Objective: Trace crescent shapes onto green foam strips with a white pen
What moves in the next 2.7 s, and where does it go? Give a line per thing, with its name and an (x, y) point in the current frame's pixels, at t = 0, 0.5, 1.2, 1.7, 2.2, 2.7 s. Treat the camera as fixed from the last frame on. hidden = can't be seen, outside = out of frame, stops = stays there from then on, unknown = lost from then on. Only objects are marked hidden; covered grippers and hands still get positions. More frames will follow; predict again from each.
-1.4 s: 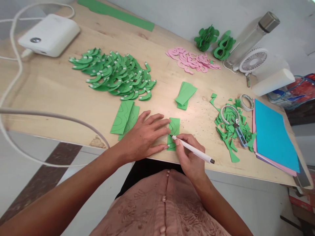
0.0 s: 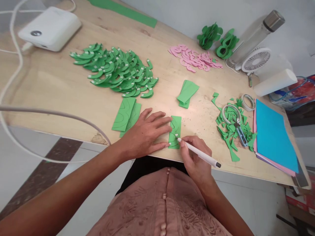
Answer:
white pen: (199, 153) (200, 149) (200, 146) (199, 147) (200, 146) (197, 144)

